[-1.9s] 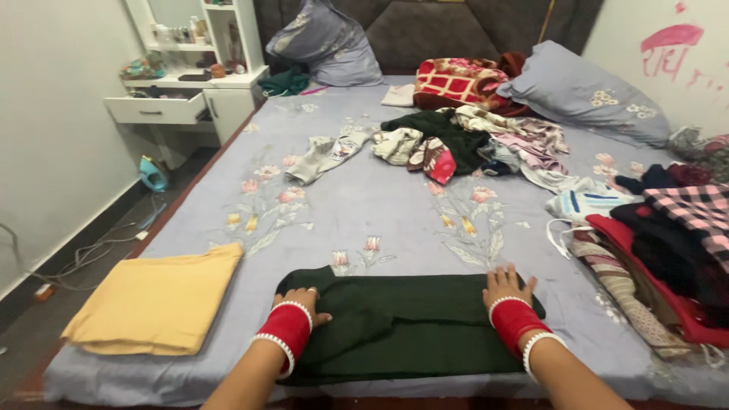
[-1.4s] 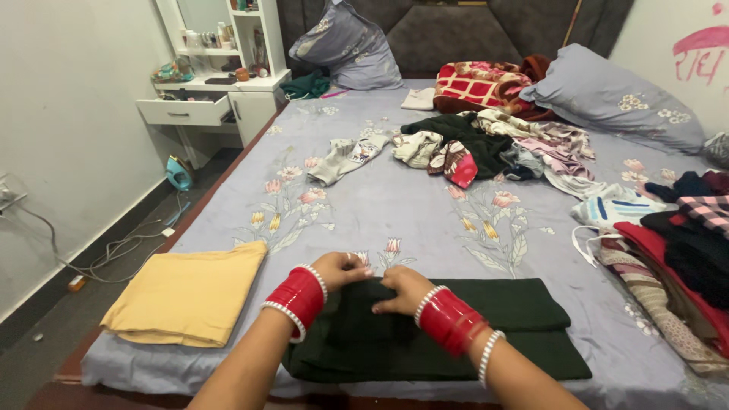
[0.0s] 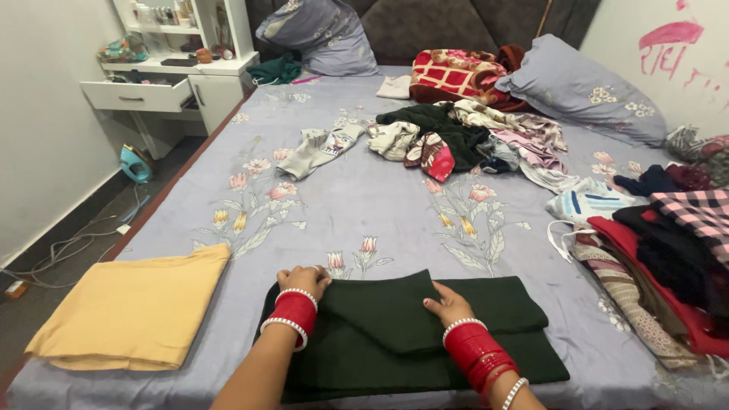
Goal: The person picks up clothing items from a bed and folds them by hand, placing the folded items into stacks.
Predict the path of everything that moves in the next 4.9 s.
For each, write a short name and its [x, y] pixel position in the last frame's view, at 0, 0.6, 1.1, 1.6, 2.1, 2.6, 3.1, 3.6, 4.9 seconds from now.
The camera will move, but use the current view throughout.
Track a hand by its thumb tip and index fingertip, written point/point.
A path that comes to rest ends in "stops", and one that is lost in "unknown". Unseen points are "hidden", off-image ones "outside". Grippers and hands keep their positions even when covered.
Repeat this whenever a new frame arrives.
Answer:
dark green collared shirt: [404, 333] [393, 339] [393, 339] [381, 338] [406, 327] [419, 336] [384, 338] [388, 340] [392, 331]
left hand: [330, 281]/[327, 281] [391, 288]/[379, 277] [406, 317]/[378, 284] [417, 321]/[402, 294] [453, 319]/[433, 291] [370, 282]/[408, 289] [346, 323]/[347, 316] [343, 309]/[334, 284] [410, 310]/[373, 303]
right hand: [425, 302]/[427, 282] [387, 296]/[387, 274] [451, 310]/[462, 287] [500, 305]/[526, 304] [530, 277]/[537, 278] [422, 290]/[424, 256] [407, 320]/[412, 293] [397, 336]/[410, 300] [424, 303]/[425, 300]

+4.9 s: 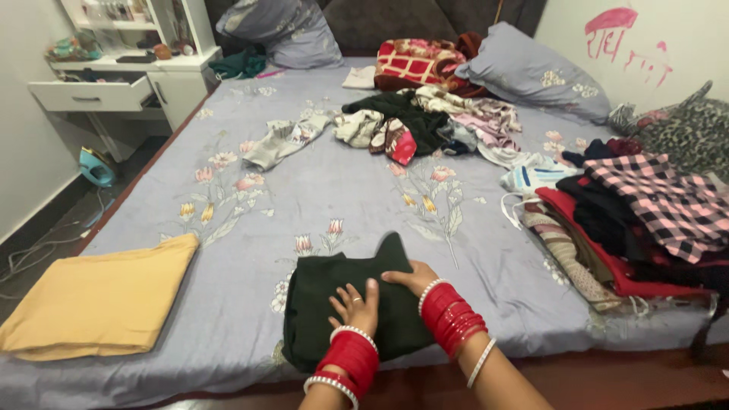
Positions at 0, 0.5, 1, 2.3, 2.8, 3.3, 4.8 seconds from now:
dark green collared shirt: [359, 305] [356, 245] [355, 292] [363, 297] [358, 299] [368, 289] [168, 291]
left hand: [377, 285]/[344, 283] [284, 250]/[328, 254] [325, 292]/[312, 286] [309, 227]/[299, 230] [323, 274]/[307, 254] [333, 285]/[314, 284] [109, 284]/[73, 271]
right hand: [386, 276]/[390, 275] [368, 288]/[339, 274] [360, 337]/[349, 311] [380, 218]/[390, 213] [384, 259]/[406, 236] [396, 280]/[410, 277] [261, 288]/[269, 256]

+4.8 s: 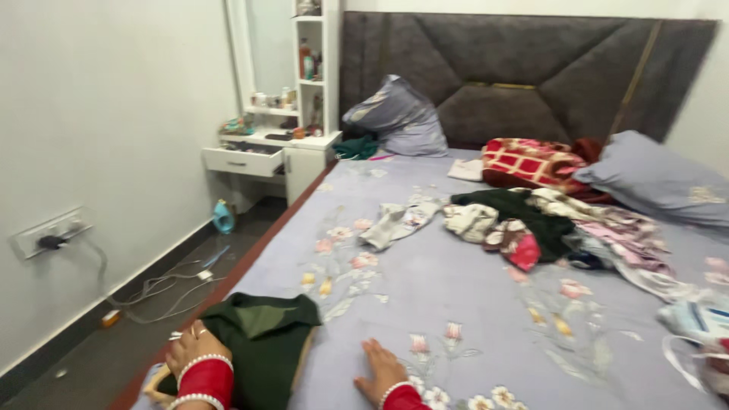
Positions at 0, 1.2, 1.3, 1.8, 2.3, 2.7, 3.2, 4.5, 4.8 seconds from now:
dark green collared shirt: [253, 347] hidden hidden hidden [186, 348] stops
dark green trousers: [526, 220] [526, 220] [526, 220] [524, 229] [525, 255] [527, 277] [529, 296] [493, 287] [461, 317]
left hand: [226, 341]/[201, 322] [511, 304]/[489, 281] [511, 300]/[489, 277] [506, 300]/[489, 282] [496, 357]/[487, 342] [498, 395]/[481, 371] outside [314, 184]/[303, 179] [271, 239]/[247, 230]
right hand: [357, 379]/[370, 342] [513, 278]/[521, 267] [510, 271]/[516, 262] [505, 293]/[509, 283] [502, 372]/[512, 345] outside/[474, 405] [485, 409]/[510, 376] outside outside

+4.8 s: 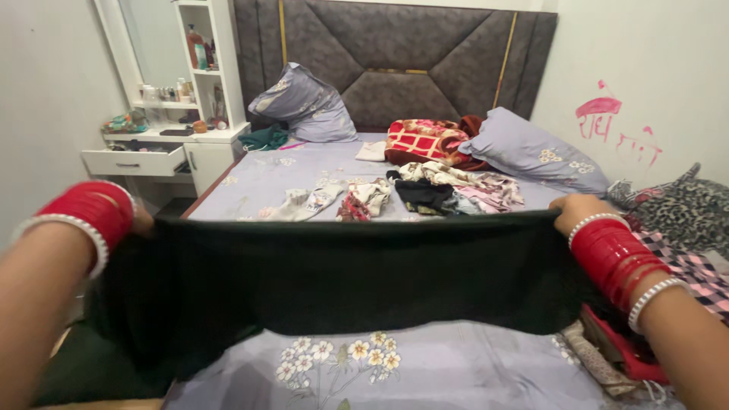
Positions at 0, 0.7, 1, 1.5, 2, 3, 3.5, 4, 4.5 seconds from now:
dark green trousers: [342, 273] [289, 244] [339, 318] [360, 324] [360, 324] [360, 324] [360, 324] [360, 324] [340, 323]
left hand: [153, 229]/[127, 223] [181, 264]/[210, 234] [199, 363]/[227, 338] [303, 328]/[291, 319] [350, 312]/[327, 291] [348, 304]/[324, 283] [343, 335]/[323, 310] [231, 322]/[229, 312] [181, 320]/[147, 325]
right hand: [564, 221]/[550, 209] [527, 256]/[513, 247] [546, 335]/[520, 323] [485, 343]/[482, 309] [499, 318]/[518, 299] [428, 331]/[438, 305] [473, 333]/[491, 314] [316, 352]/[321, 324] [313, 349]/[319, 321]

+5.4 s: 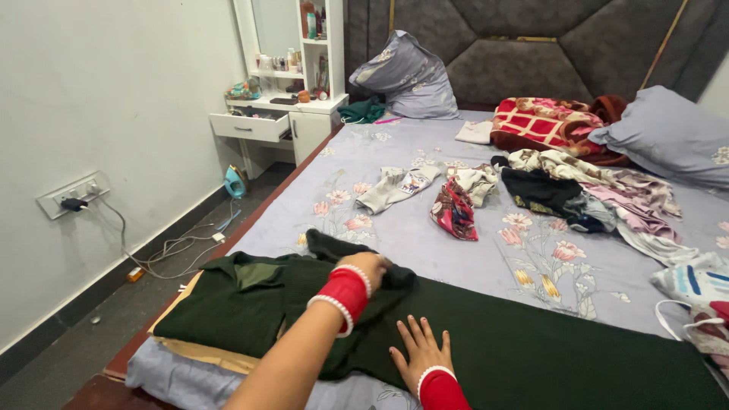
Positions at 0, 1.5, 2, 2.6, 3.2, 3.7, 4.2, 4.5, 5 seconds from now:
dark green trousers: [467, 336] [486, 341] [472, 328] [465, 327] [468, 329] [482, 346] stops
left hand: [379, 270]/[383, 263] [360, 327]/[321, 301] [350, 325]/[341, 295] [348, 327]/[346, 294] [342, 327]/[332, 298] [344, 328]/[330, 302] [359, 339]/[353, 314] [360, 336]/[352, 313] [356, 336]/[347, 311]
right hand: [393, 350]/[402, 321] [394, 357]/[403, 331] [347, 301]/[343, 279] [361, 301]/[359, 281] [529, 250]/[525, 244] [580, 349]/[592, 338] [569, 333]/[566, 323] [684, 314]/[694, 321] [718, 353]/[726, 348]

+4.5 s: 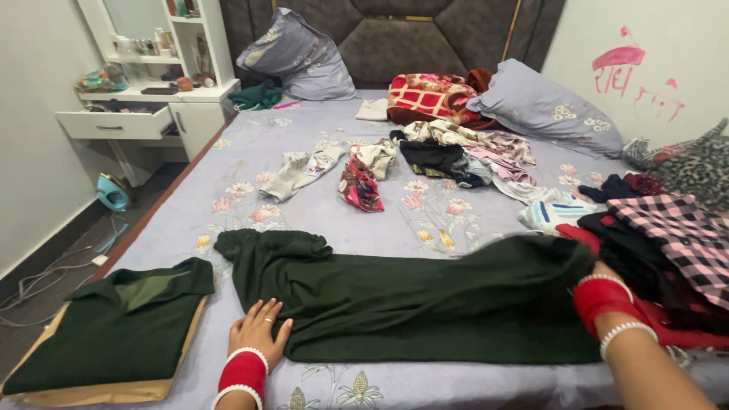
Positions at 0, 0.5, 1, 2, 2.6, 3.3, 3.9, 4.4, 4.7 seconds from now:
dark green trousers: [404, 305] [403, 305] [397, 301] [405, 285] [365, 286] [349, 285] [344, 276] [347, 301] [347, 301]
left hand: [288, 323]/[277, 303] [284, 324]/[271, 302] [283, 315]/[271, 295] [294, 242]/[297, 228] [192, 237]/[163, 222] [174, 236]/[157, 226] [158, 240]/[137, 240] [302, 261]/[303, 257] [358, 277]/[362, 265]
right hand: [549, 242]/[555, 246] [572, 267]/[577, 262] [395, 303]/[393, 286] [345, 306]/[348, 275] [346, 313]/[348, 277] [325, 344]/[319, 336] [320, 322]/[316, 293] [320, 327]/[317, 296] [452, 311]/[452, 295]

